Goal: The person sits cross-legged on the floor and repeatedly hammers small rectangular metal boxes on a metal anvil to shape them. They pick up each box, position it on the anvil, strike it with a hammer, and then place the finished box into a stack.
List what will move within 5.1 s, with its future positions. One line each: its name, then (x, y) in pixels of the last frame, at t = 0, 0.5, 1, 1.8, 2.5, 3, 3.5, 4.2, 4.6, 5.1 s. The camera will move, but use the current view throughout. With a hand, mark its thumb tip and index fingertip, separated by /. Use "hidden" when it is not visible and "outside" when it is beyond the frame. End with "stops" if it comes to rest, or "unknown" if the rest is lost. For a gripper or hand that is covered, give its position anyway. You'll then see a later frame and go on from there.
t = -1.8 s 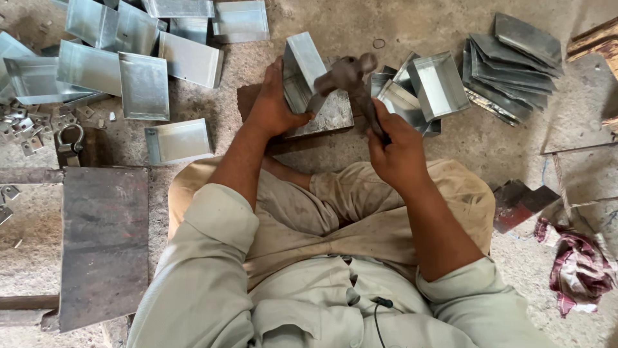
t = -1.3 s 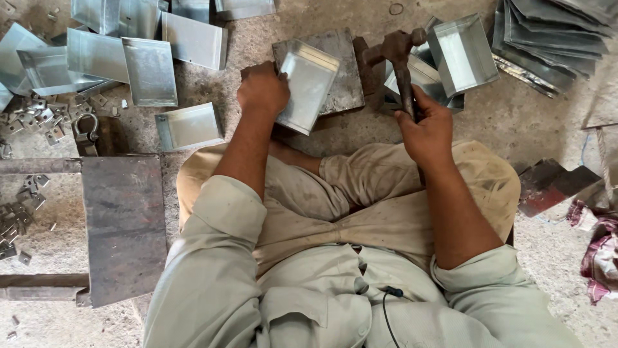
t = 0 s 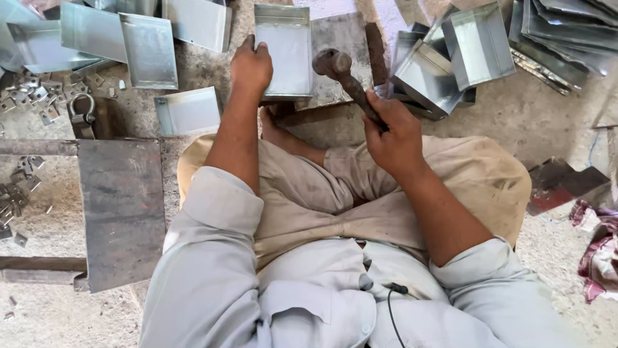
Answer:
ball-peen hammer: (351, 85) (360, 75) (362, 98) (362, 98) (355, 97) (489, 5) (397, 28) (421, 25) outside (345, 13)
rectangular sheet-metal box: (284, 51) (282, 49) (258, 27) hidden hidden hidden hidden hidden hidden hidden
rectangular sheet-metal box: (479, 45) (479, 45) (479, 45) (453, 35) (281, 61) (288, 45) (291, 47) (334, 33) stops
left hand: (262, 43)/(249, 35) (260, 38)/(258, 38) (220, 17)/(225, 17) (264, 37)/(267, 38) (267, 28)/(255, 22) (305, 47)/(313, 32) (306, 43)/(312, 33) (310, 45)/(305, 23) (322, 34)/(311, 18) (323, 31)/(309, 16)
right hand: (365, 116)/(366, 91) (365, 111)/(369, 88) (374, 109)/(387, 85) (443, 60)/(451, 50) (359, 103)/(375, 76) (462, 51)/(481, 40) (404, 67)/(418, 27) (423, 64)/(444, 25) outside (358, 48)/(359, 8)

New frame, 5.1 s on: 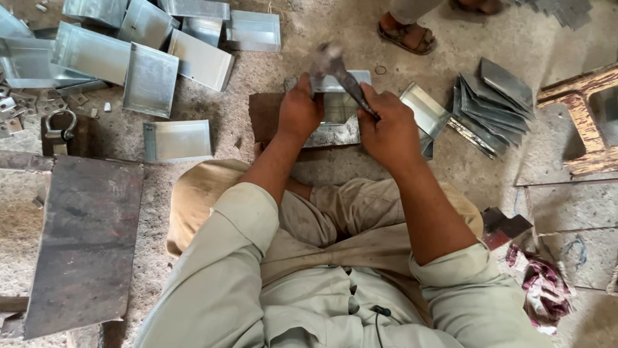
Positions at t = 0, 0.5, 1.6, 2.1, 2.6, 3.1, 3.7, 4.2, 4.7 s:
ball-peen hammer: (348, 82) (477, 100) (357, 114) (351, 123) (363, 120) (529, 176) (359, 109) (366, 112) (385, 112)
rectangular sheet-metal box: (342, 94) (308, 106) (303, 107) (306, 118) (312, 112) (311, 86) (310, 85) (314, 85) (309, 107)
left hand: (321, 92)/(311, 79) (328, 99)/(331, 95) (318, 104)/(324, 99) (313, 125)/(299, 87) (311, 146)/(299, 76) (323, 128)/(283, 59) (323, 127)/(285, 60) (323, 127)/(288, 58) (304, 142)/(302, 76)
right hand: (360, 109)/(365, 81) (457, 117)/(473, 104) (370, 127)/(382, 105) (361, 138)/(364, 124) (370, 132)/(376, 115) (521, 168)/(519, 154) (381, 124)/(391, 102) (375, 126)/(383, 109) (391, 127)/(396, 109)

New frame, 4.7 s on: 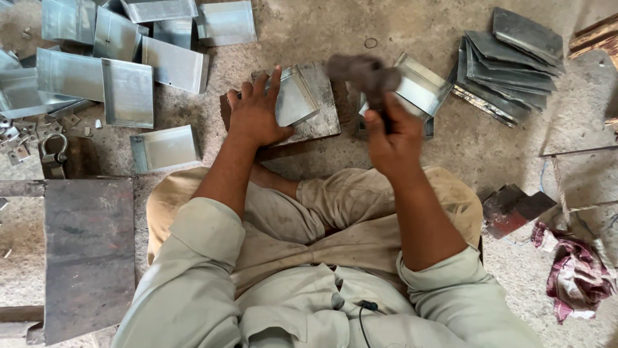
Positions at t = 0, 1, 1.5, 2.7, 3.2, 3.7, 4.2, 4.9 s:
ball-peen hammer: (373, 92) (375, 103) (525, 109) (353, 101) (346, 97) (462, 46) (336, 67) (386, 91)
rectangular sheet-metal box: (290, 99) (267, 133) (275, 103) (278, 100) (266, 102) (326, 99) (328, 94) (317, 99)
left hand: (291, 136)/(276, 68) (259, 116)/(244, 99) (288, 102)/(292, 94) (288, 94)/(290, 88) (282, 92)/(280, 86) (302, 95)/(294, 82) (311, 95)/(299, 81) (298, 92)/(291, 82)
right hand: (365, 113)/(371, 92) (368, 105)/(367, 100) (483, 131)/(473, 117) (351, 116)/(350, 118) (349, 105)/(351, 102) (425, 90)/(446, 59) (320, 93)/(325, 60) (376, 116)/(390, 90)

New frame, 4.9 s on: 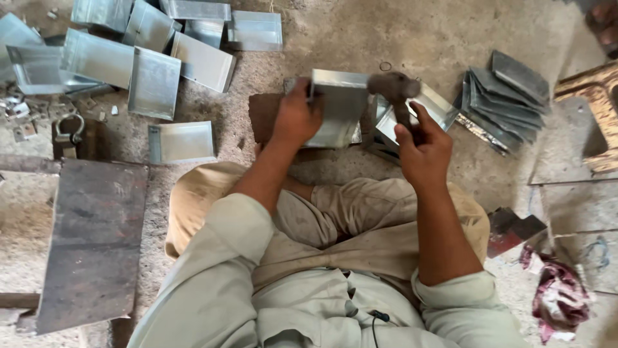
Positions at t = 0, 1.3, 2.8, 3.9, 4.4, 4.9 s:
ball-peen hammer: (401, 106) (398, 107) (348, 128) (350, 140) stops
rectangular sheet-metal box: (337, 106) (312, 102) (294, 121) hidden hidden outside
rectangular sheet-metal box: (391, 126) (391, 126) (391, 126) (391, 126) (387, 117) (310, 114)
left hand: (319, 98)/(314, 87) (294, 87)/(295, 72) (279, 111)/(260, 82) (274, 93)/(267, 82) (281, 98)/(275, 92) (294, 113)/(291, 100)
right hand: (397, 127)/(411, 105) (407, 124)/(417, 101) (355, 139)/(360, 118) (398, 131)/(402, 133) (397, 116)/(395, 132) (353, 142)/(371, 139)

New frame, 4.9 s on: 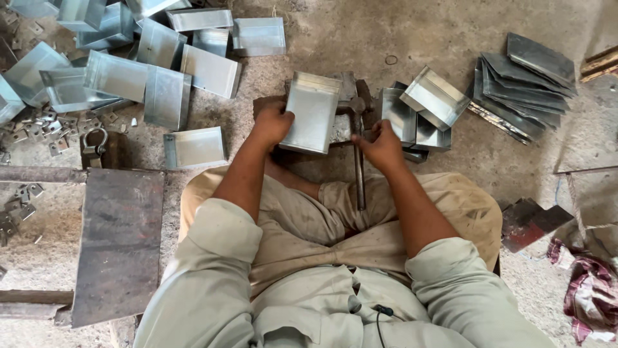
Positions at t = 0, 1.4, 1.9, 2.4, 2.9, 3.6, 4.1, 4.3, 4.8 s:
ball-peen hammer: (356, 133) (369, 93) (363, 105) (361, 114) (400, 90) (360, 104) (533, 166) (361, 114) (363, 112)
rectangular sheet-metal box: (310, 113) (300, 111) (302, 107) (307, 115) (309, 107) (310, 102) (309, 87) stops
left hand: (293, 114)/(290, 102) (291, 108)/(299, 96) (289, 107)/(297, 95) (314, 132)/(291, 88) (308, 142)/(290, 80) (304, 140)/(291, 77) (322, 127)/(283, 68) stops
right hand: (354, 136)/(373, 132) (373, 118)/(385, 88) (365, 126)/(373, 98) (367, 133)/(372, 112) (396, 121)/(413, 94) (371, 130)/(375, 106) (461, 137)/(491, 118) (374, 142)/(378, 113) (369, 145)/(375, 116)

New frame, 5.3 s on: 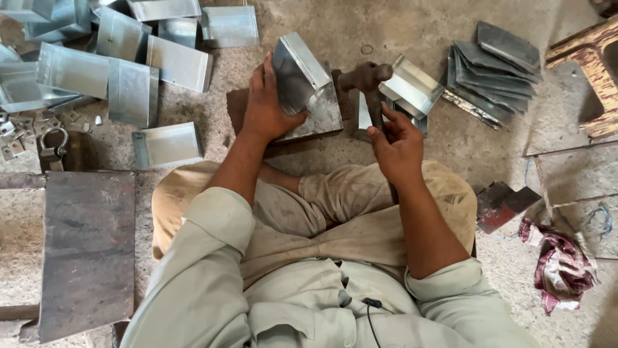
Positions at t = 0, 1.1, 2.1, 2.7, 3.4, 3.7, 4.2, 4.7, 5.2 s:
ball-peen hammer: (373, 102) (374, 126) (381, 118) (354, 90) (350, 99) (357, 101) (367, 104) (537, 69) (363, 110)
rectangular sheet-metal box: (300, 72) (277, 113) (284, 95) (281, 88) (282, 95) (292, 100) (295, 99) (297, 77) (297, 79)
left hand: (307, 116)/(266, 54) (256, 113)/(209, 84) (302, 106)/(314, 75) (286, 84)/(293, 80) (286, 88)/(292, 82) (289, 85)/(286, 75) (296, 134)/(287, 68) (313, 116)/(266, 49) (315, 115)/(268, 49)
right hand: (370, 129)/(379, 107) (370, 127)/(373, 121) (374, 126)/(382, 115) (358, 120)/(363, 95) (355, 123)/(363, 99) (359, 130)/(367, 107) (365, 126)/(374, 104) (501, 118)/(523, 100) (367, 142)/(377, 120)

